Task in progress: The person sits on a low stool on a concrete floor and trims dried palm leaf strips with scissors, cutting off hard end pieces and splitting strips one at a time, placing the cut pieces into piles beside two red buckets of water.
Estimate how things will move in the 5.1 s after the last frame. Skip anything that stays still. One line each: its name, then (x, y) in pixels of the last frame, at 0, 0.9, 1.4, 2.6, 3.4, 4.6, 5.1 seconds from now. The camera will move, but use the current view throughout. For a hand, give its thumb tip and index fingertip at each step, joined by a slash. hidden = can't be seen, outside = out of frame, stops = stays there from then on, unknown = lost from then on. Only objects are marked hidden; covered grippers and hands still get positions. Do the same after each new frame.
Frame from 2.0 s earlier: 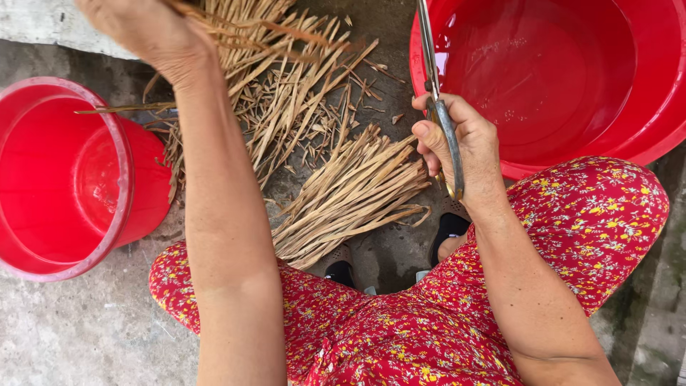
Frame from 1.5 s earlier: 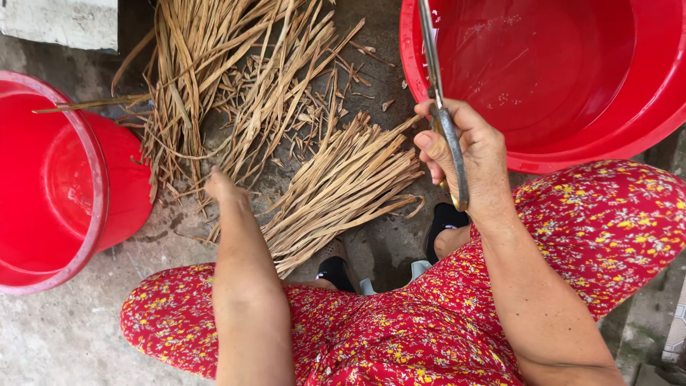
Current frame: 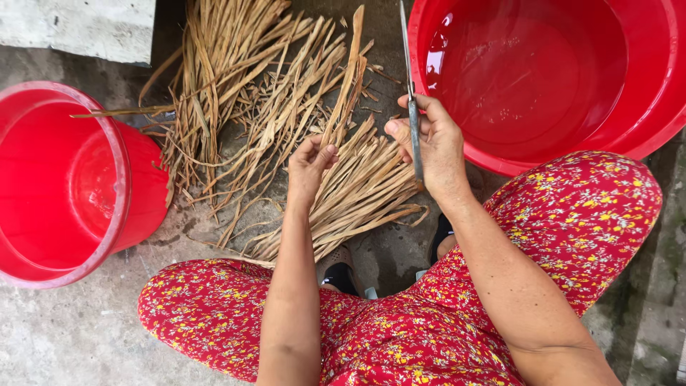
large metal scissors: (412, 99) (427, 92) (413, 104) (380, 145) (382, 148) (417, 115) (505, 81)
dried palm leaf strips: (337, 120) (394, 123) (368, 155) (321, 151) (316, 151) (337, 153) (273, 158)
left hand: (333, 144)/(333, 139) (356, 179)/(351, 144) (363, 174)/(368, 155) (318, 166)/(322, 151) (314, 165)/(317, 151) (286, 150)/(299, 144) (201, 162)/(210, 154)
right hand: (390, 125)/(402, 101) (386, 132)/(405, 97) (380, 149)/(395, 106) (377, 186)/(381, 139) (374, 190)/(376, 151) (384, 146)/(398, 113) (462, 99)/(489, 71)

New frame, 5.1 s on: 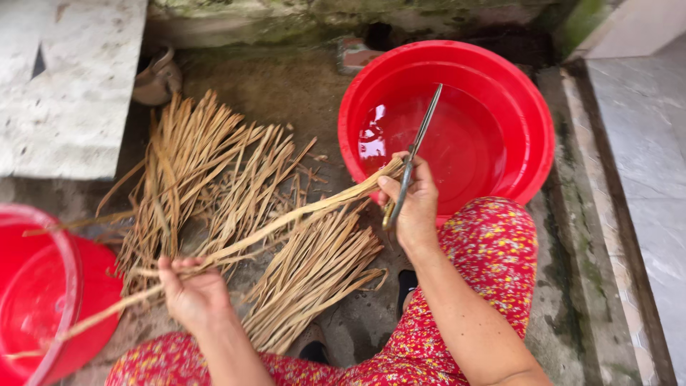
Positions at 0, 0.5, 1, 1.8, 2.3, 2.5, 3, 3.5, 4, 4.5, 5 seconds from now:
large metal scissors: (409, 161) (395, 146) (338, 202) (346, 189) (357, 179) (361, 180) (379, 192) (381, 203) (361, 197) (362, 170) (357, 178)
dried palm leaf strips: (230, 251) (180, 239) (249, 230) (307, 231) (105, 252) (112, 224) hidden hidden hidden hidden hidden
dried palm leaf strips: hidden hidden hidden hidden hidden hidden hidden (293, 249) (277, 213) (325, 207) (309, 204)
left hand: (158, 268)/(166, 259) (220, 245)/(236, 233) (271, 265)/(285, 262) (301, 281)/(310, 287) (117, 241)/(127, 227) (84, 219)/(86, 200) (275, 237)/(275, 240) (300, 267)/(291, 261) (277, 234)/(276, 233) (313, 239)/(314, 230) (303, 238)/(308, 229)
right hand: (382, 178)/(397, 155) (375, 179)/(399, 142) (336, 225)/(328, 200) (339, 208)/(334, 193) (348, 198)/(347, 185) (352, 198)/(350, 185) (366, 210)/(368, 193) (368, 225)/(373, 206) (350, 216)/(352, 199) (337, 200)/(349, 173) (336, 206)/(344, 179)

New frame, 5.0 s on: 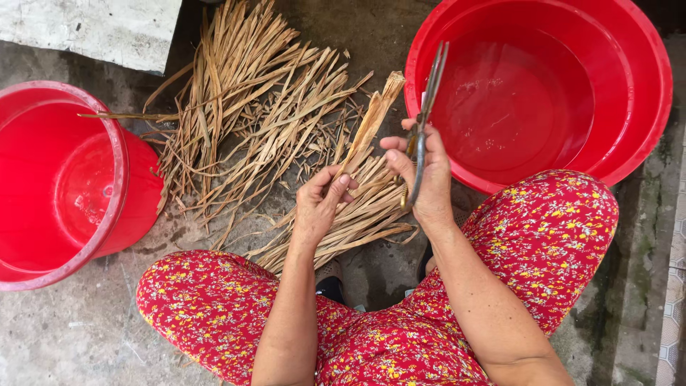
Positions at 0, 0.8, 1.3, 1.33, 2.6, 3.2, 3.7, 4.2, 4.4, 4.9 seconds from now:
large metal scissors: (420, 127) (418, 150) (433, 141) (432, 141) (421, 134) (392, 154) (434, 131) (435, 121) (387, 154) (357, 180)
dried palm leaf strips: (359, 145) (367, 176) (362, 186) (360, 186) (362, 189) (325, 175) (256, 170) (217, 181) (227, 179) (314, 171)
short frayed leaf piece: hidden hidden hidden hidden hidden hidden (377, 168) (390, 119) hidden hidden
left hand: (346, 178)/(352, 170) (364, 190)/(368, 190) (372, 201)/(368, 190) (372, 201)/(368, 190) (363, 198)/(366, 189) (331, 179)/(329, 182) (255, 171)/(253, 174) (209, 176)/(211, 185) (223, 171)/(226, 179) (309, 166)/(323, 155)
right hand: (390, 152)/(404, 125) (388, 178)/(397, 145) (391, 169)/(408, 136) (391, 169)/(408, 137) (386, 166)/(397, 138) (369, 181)/(377, 151) (402, 157)/(415, 132) (412, 146)/(425, 118) (372, 179)/(377, 146) (344, 208)/(342, 185)

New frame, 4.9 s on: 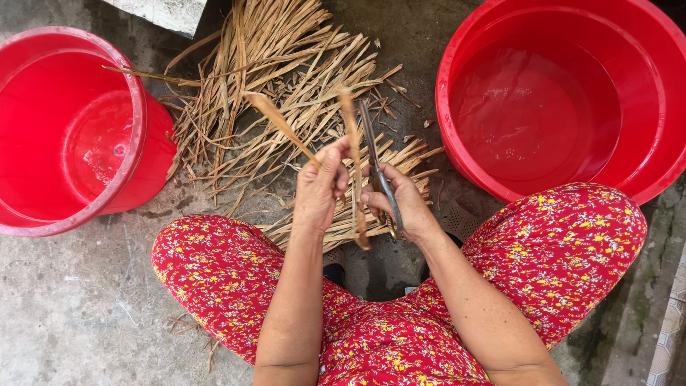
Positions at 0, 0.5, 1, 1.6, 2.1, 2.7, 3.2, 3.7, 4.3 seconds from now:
large metal scissors: (377, 172) (384, 165) (382, 166) (387, 161) (430, 143) (440, 147) (419, 146) (383, 165) (385, 167)
dried palm leaf strips: (338, 155) (338, 163) (357, 169) (356, 171) (383, 182) (379, 182) (367, 183) (359, 180) (358, 185)
left hand: (335, 150)/(349, 140) (353, 161)/(350, 149) (373, 169)/(369, 160) (368, 168)/(364, 160) (398, 197)/(393, 192) (364, 165)/(375, 178) (370, 172)/(381, 175) (363, 164)/(370, 168) (363, 165)/(371, 166)
right hand: (361, 197)/(362, 174) (364, 188)/(374, 157) (365, 188)/(378, 160) (369, 183)/(378, 157) (398, 168)/(420, 138) (406, 170)/(427, 143) (388, 174)/(414, 138) (360, 198)/(391, 157) (369, 190)/(385, 163)

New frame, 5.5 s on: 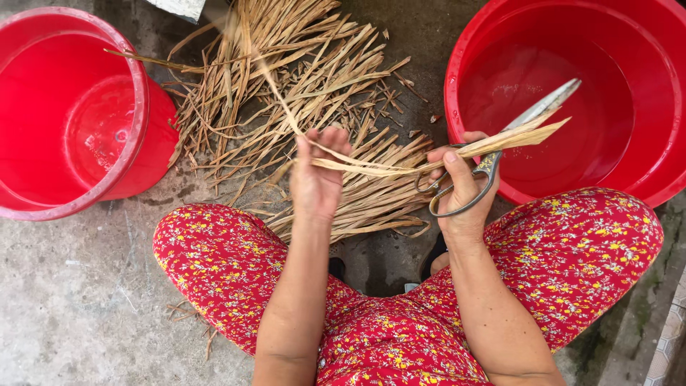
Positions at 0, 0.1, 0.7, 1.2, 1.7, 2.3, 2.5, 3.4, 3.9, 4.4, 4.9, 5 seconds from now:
large metal scissors: (495, 150) (503, 147) (517, 125) (464, 140) (403, 153) (397, 159) (397, 159) (438, 126) (440, 132) (450, 138) (446, 151) (442, 158)
dried palm leaf strips: (381, 168) (363, 167) (245, 133) (259, 121) (350, 127) (342, 122) (354, 124) (373, 176) (204, 112) (187, 90) hidden hidden
left hand: (300, 138)/(322, 132) (266, 134)/(284, 131) (266, 134)/(274, 121) (274, 152)/(286, 142) (319, 179)/(328, 173) (316, 175)/(324, 170) (319, 178)/(326, 175) (321, 205)/(327, 203) (236, 129)/(259, 130) (160, 79)/(163, 57) (342, 166)/(342, 163) (349, 174)/(346, 163)
right hand: (451, 155)/(468, 137) (459, 149)/(476, 135) (479, 130)/(520, 118) (443, 159)/(461, 123) (395, 171)/(393, 156) (388, 173)/(386, 163) (387, 173)/(384, 165) (443, 135)/(423, 126) (436, 136)/(422, 139) (447, 144)/(435, 143) (438, 161)/(429, 158) (434, 166)/(425, 162)

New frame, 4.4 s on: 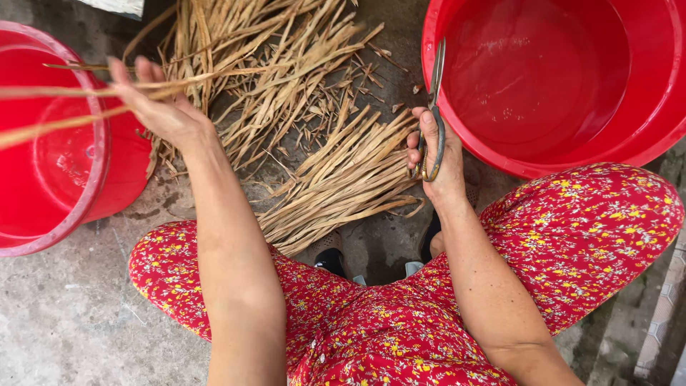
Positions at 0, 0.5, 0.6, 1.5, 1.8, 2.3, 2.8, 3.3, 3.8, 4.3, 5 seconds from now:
large metal scissors: (432, 107) (428, 123) (425, 130) (406, 119) (412, 106) (437, 93) (455, 94) (445, 90) (484, 98) (485, 96) (449, 99)
dried palm leaf strips: hidden hidden (334, 152) (327, 106) (323, 102) (371, 131) (374, 138) (392, 146) (374, 141) (390, 151) (377, 154)
left hand: (104, 86)/(105, 60) (326, 149)/(325, 146) (334, 156)/(330, 145) (333, 117)/(332, 118) (338, 112)/(336, 104) (377, 152)/(384, 146) (370, 162)/(381, 154) (380, 177)/(393, 178) (373, 163)/(385, 166) (388, 181)/(379, 171) (374, 160)/(384, 161)
right hand: (429, 115)/(416, 115) (421, 135)/(412, 132) (417, 141)/(409, 136) (398, 131)/(390, 126) (383, 134)/(396, 108) (393, 136)/(416, 98) (411, 132)/(434, 94) (407, 136)/(426, 98) (419, 126)/(460, 90) (419, 130)/(457, 96) (398, 141)/(423, 102)

